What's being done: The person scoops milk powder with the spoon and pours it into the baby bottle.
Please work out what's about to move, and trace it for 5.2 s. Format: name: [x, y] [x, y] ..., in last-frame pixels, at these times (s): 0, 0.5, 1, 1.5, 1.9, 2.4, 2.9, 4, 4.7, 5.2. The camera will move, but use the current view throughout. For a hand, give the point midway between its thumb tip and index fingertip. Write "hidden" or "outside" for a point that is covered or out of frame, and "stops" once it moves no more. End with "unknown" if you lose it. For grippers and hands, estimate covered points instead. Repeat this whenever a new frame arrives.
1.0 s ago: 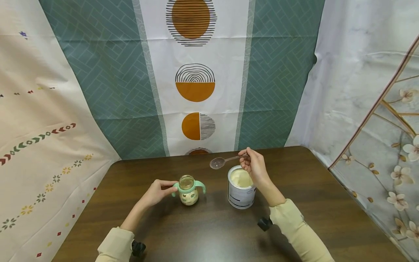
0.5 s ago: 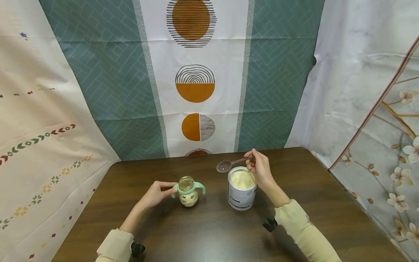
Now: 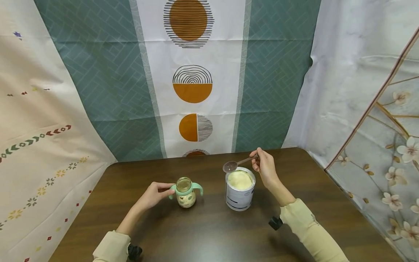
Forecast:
translucent brown plastic spoon: [238, 163] [247, 163] [247, 172] [243, 177] [243, 182] [243, 181] [242, 180] [246, 174] [242, 169] [240, 167]
right hand: [253, 152] [260, 153] [251, 168] [244, 183] [242, 177] [244, 172] [246, 168] [257, 166] [256, 161] [255, 160]

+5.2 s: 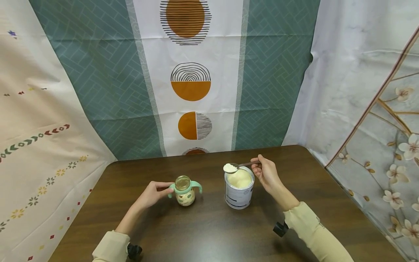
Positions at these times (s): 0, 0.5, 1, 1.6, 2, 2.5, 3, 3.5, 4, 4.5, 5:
translucent brown plastic spoon: [239, 166] [236, 165] [230, 165] [223, 165] [218, 165] [213, 167] [209, 169] [205, 171] [201, 172] [198, 173] [194, 174]
right hand: [254, 158] [251, 157] [244, 156] [238, 156] [233, 157] [228, 159] [223, 161] [219, 161] [215, 163] [211, 164] [206, 166]

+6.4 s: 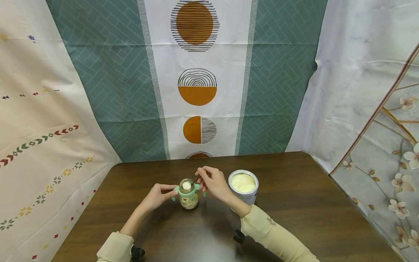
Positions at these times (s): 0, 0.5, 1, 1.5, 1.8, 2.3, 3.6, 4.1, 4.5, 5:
translucent brown plastic spoon: [193, 182] [192, 183] [192, 183] [193, 181] [195, 178] [196, 178] [201, 174] [209, 172] [216, 170] [225, 166]
right hand: [194, 174] [192, 177] [196, 177] [199, 173] [203, 168] [205, 166] [212, 162] [222, 160] [231, 158] [241, 155]

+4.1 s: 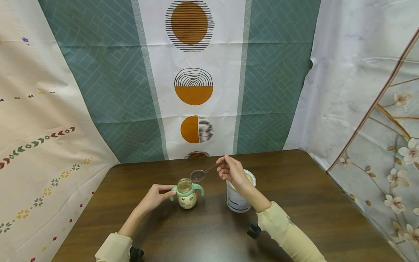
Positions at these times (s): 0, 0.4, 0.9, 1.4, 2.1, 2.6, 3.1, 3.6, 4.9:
translucent brown plastic spoon: [206, 172] [213, 170] [222, 165] [236, 161] [245, 169] [247, 179] [248, 179] [243, 179] [244, 184]
right hand: [219, 159] [228, 157] [238, 154] [252, 152] [257, 157] [247, 176] [247, 190] [245, 193] [248, 177]

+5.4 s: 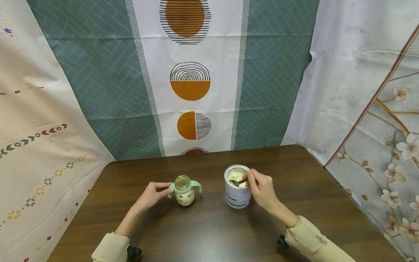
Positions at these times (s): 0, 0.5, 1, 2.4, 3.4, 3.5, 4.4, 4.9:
translucent brown plastic spoon: [240, 183] [240, 179] [242, 175] [241, 167] [232, 164] [231, 164] [222, 167] [216, 168]
right hand: [245, 176] [249, 169] [255, 169] [257, 162] [249, 159] [248, 159] [238, 159] [232, 160]

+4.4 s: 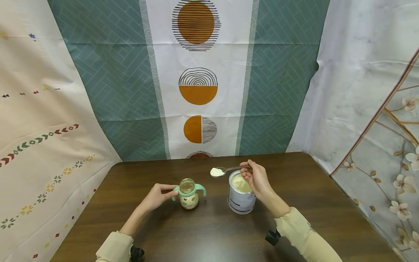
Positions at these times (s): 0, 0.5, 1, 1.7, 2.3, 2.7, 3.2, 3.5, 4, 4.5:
translucent brown plastic spoon: [227, 170] [222, 171] [216, 173] [206, 174] [200, 175] [197, 179] [193, 181] stops
right hand: [243, 163] [238, 164] [230, 165] [220, 166] [212, 168] [206, 171] [197, 176] [194, 178] [195, 181] [199, 178]

